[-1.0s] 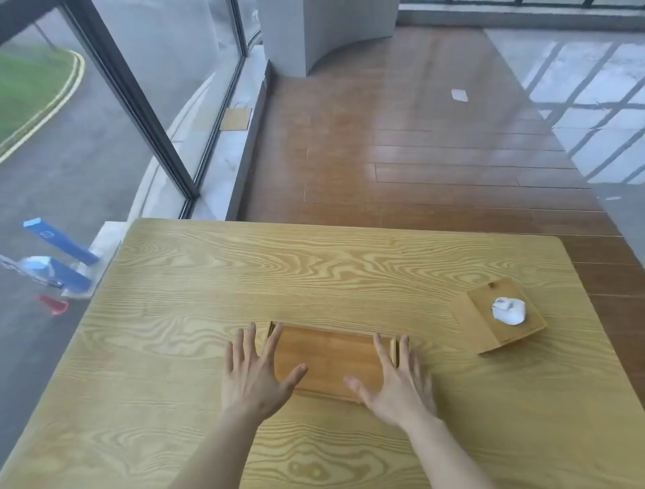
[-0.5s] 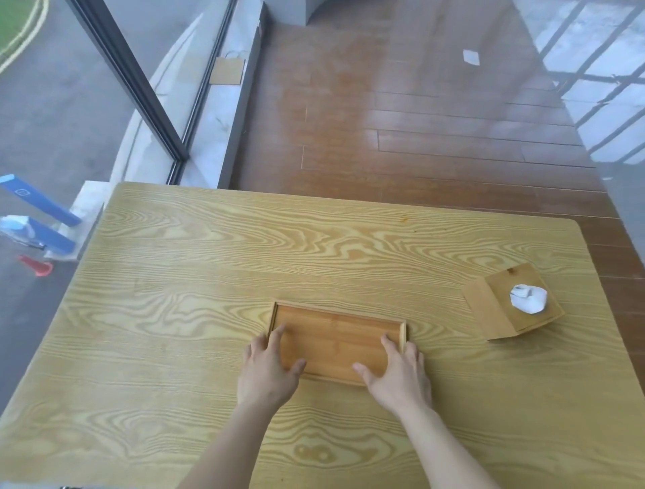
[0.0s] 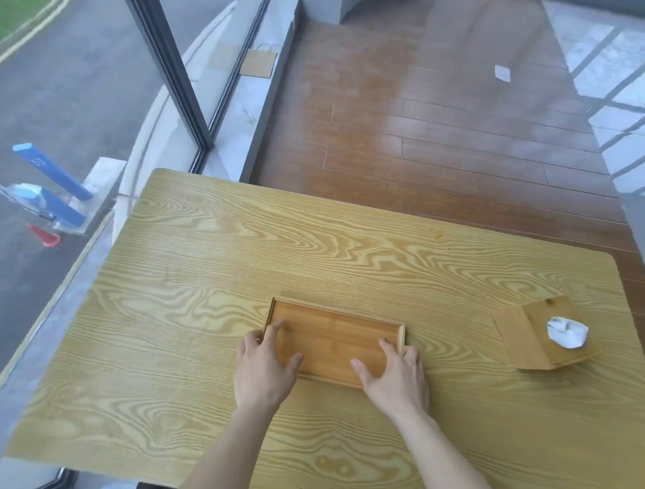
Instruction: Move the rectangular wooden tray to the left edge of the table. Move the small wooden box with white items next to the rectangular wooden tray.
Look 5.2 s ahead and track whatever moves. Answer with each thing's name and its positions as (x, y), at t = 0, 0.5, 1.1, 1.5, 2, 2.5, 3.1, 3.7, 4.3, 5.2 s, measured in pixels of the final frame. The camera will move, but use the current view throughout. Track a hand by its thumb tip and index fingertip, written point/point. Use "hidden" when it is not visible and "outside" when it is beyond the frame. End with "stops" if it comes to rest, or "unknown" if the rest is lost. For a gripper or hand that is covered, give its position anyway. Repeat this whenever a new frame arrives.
rectangular wooden tray: (334, 343) (221, 329) (126, 317) (125, 311) (135, 305) (129, 304) (118, 300) (132, 289) stops
small wooden box with white tissue: (549, 334) (549, 334) (549, 334) (549, 334) (549, 334) (549, 334) (549, 334) (549, 334) (549, 334) (526, 329)
left hand: (301, 351)/(280, 318) (185, 351)/(154, 331) (98, 363)/(74, 358) (90, 360)/(65, 351) (126, 346)/(92, 317) (115, 342)/(82, 313) (111, 334)/(84, 304) (201, 303)/(179, 254) (437, 331)/(412, 268) (559, 353)/(506, 312)
right hand: (352, 357)/(384, 336) (239, 323)/(269, 295) (113, 287)/(141, 259) (111, 297)/(123, 263) (130, 329)/(138, 278) (124, 324)/(129, 275) (123, 319)/(142, 269) (228, 308)/(255, 260) (451, 331)/(481, 288) (600, 331)/(575, 331)

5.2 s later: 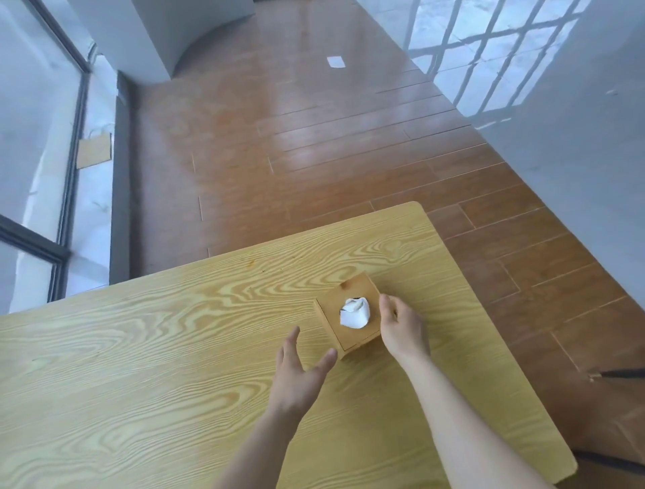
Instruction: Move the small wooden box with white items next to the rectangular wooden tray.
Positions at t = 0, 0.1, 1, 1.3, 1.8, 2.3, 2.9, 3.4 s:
small wooden box with white tissue: (352, 316) (345, 316) (317, 306) (266, 302) (92, 334) outside outside outside
left hand: (335, 347)/(298, 322) (339, 340)/(301, 316) (299, 326)/(283, 301) (237, 330)/(223, 304) (9, 378)/(7, 348) outside outside outside
right hand: (384, 296)/(379, 302) (378, 305)/(373, 312) (335, 321)/(340, 305) (277, 318)/(283, 302) (64, 358)/(104, 330) outside outside outside

